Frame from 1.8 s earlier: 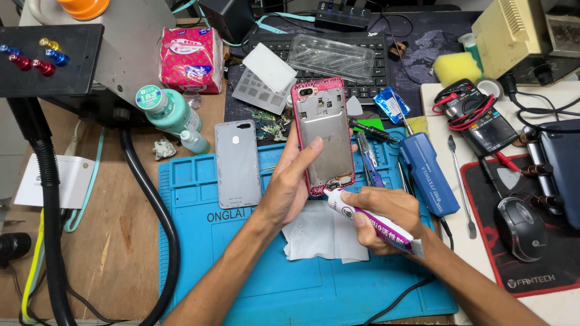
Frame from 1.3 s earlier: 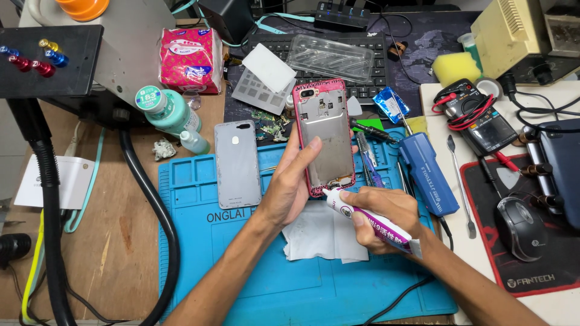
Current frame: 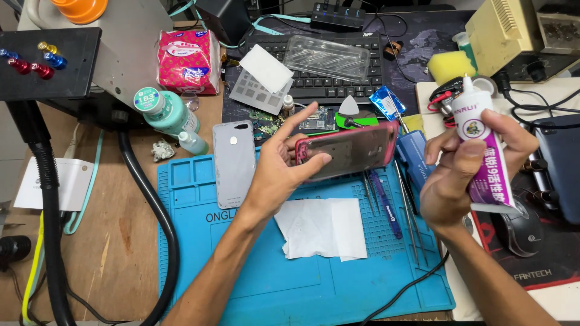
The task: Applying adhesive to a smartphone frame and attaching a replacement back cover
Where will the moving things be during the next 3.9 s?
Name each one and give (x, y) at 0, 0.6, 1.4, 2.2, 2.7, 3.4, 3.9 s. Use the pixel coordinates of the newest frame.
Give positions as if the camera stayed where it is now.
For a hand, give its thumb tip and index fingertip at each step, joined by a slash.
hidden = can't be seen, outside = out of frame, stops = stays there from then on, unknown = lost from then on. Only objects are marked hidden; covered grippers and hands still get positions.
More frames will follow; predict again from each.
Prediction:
pink smartphone frame: (345, 152) (332, 173) (330, 170) stops
purple and white adhesive tube: (482, 149) (420, 172) (405, 183) stops
left hand: (329, 157)/(316, 103) (324, 151)/(323, 136) (339, 157)/(338, 136) (340, 157)/(339, 136) (337, 156)/(335, 136) stops
right hand: (477, 140)/(484, 123) (406, 165)/(414, 140) (390, 166)/(393, 158) (387, 165)/(389, 159) stops

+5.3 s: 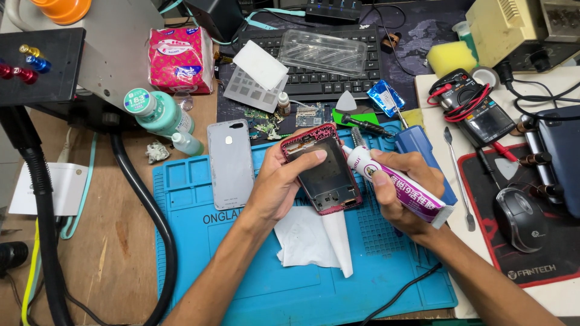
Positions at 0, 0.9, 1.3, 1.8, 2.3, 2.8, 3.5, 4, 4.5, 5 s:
pink smartphone frame: (322, 170) (319, 167) (319, 166) (318, 165) (317, 164) (316, 163) (314, 162) (313, 160) stops
left hand: (326, 155)/(326, 131) (323, 153)/(323, 129) (321, 153)/(321, 129) (321, 152)/(322, 127) (316, 150)/(319, 124) (313, 149)/(316, 122) (311, 148)/(314, 120) (311, 147)/(313, 119) (307, 145)/(309, 116) (310, 145)/(311, 114)

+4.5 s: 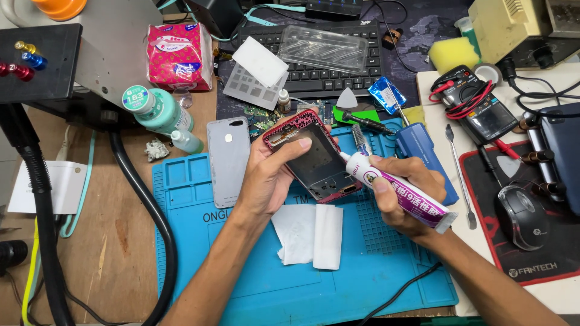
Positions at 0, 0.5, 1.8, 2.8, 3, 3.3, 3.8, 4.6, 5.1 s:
pink smartphone frame: (312, 157) (311, 156) (308, 154) (305, 152) (305, 152) (304, 151) (302, 150) stops
left hand: (308, 143)/(310, 113) (311, 143)/(312, 111) (308, 141)/(309, 109) (303, 141)/(302, 107) (302, 139)/(302, 106) (301, 138)/(301, 106) (300, 138)/(299, 104) (296, 138)/(296, 106) (294, 136)/(295, 101)

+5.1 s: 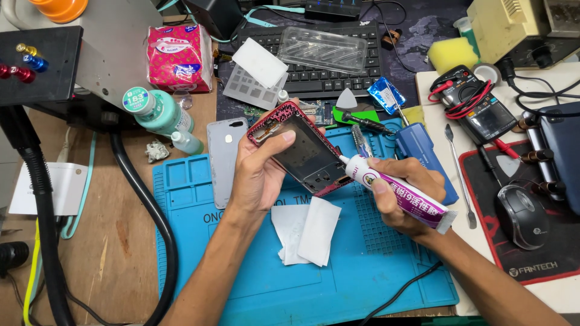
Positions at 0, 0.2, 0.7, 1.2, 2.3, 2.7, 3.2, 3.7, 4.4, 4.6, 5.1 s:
pink smartphone frame: (300, 149) (299, 148) (298, 148) (297, 147) (293, 145) (292, 144) (291, 143) (290, 142) stops
left hand: (294, 137)/(294, 102) (294, 137)/(294, 103) (292, 136)/(292, 101) (291, 136)/(291, 101) (285, 134)/(285, 99) (283, 133)/(281, 99) (281, 132)/(283, 100) (279, 130)/(283, 100) (274, 129)/(275, 96) stops

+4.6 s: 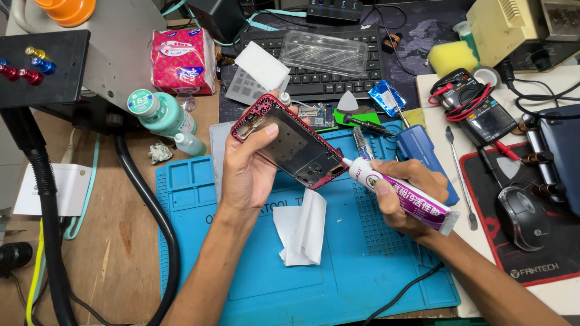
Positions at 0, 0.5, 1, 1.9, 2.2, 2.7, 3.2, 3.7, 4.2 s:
pink smartphone frame: (289, 141) (288, 141) (291, 142) (323, 144) (299, 130) (291, 123) stops
purple and white adhesive tube: (401, 195) (401, 196) (399, 159) (404, 148) (449, 150) (412, 183) stops
left hand: (275, 131)/(277, 95) (275, 130)/(276, 96) (271, 127)/(270, 92) (340, 158)/(344, 143) (315, 142)/(312, 121) (318, 137)/(312, 117) (322, 134)/(317, 111) (321, 134)/(315, 110) (320, 135)/(310, 113)
right hand: (381, 179)/(380, 165) (380, 180)/(381, 169) (358, 169)/(384, 128) (363, 159)/(388, 116) (436, 136)/(429, 117) (395, 172)/(400, 153) (382, 170)/(393, 159) (388, 171)/(395, 157) (390, 169)/(394, 157)

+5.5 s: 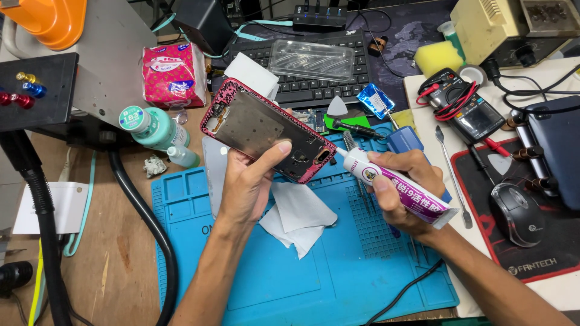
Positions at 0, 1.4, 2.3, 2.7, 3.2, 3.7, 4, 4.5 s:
pink smartphone frame: (267, 130) (270, 131) (254, 124) (238, 123) (255, 127) (321, 163) (327, 165) (328, 166)
purple and white adhesive tube: (397, 186) (396, 187) (376, 156) (343, 172) (391, 154) (411, 184) (407, 181) (404, 183)
white tissue sheet: (298, 219) (298, 219) (298, 219) (288, 207) (322, 177) (359, 178) stops
left hand: (296, 140)/(286, 117) (299, 141)/(290, 119) (279, 131)/(270, 116) (257, 123)/(248, 108) (277, 133)/(270, 116) (333, 180)/(335, 175) (335, 182)/(339, 176) (337, 182)/(341, 175)
right hand: (379, 172)/(381, 164) (377, 174)/(381, 165) (333, 170)/(362, 134) (318, 193)/(328, 149) (366, 152)/(373, 128) (398, 178)/(409, 152) (394, 169)/(400, 151) (390, 169)/(398, 152)

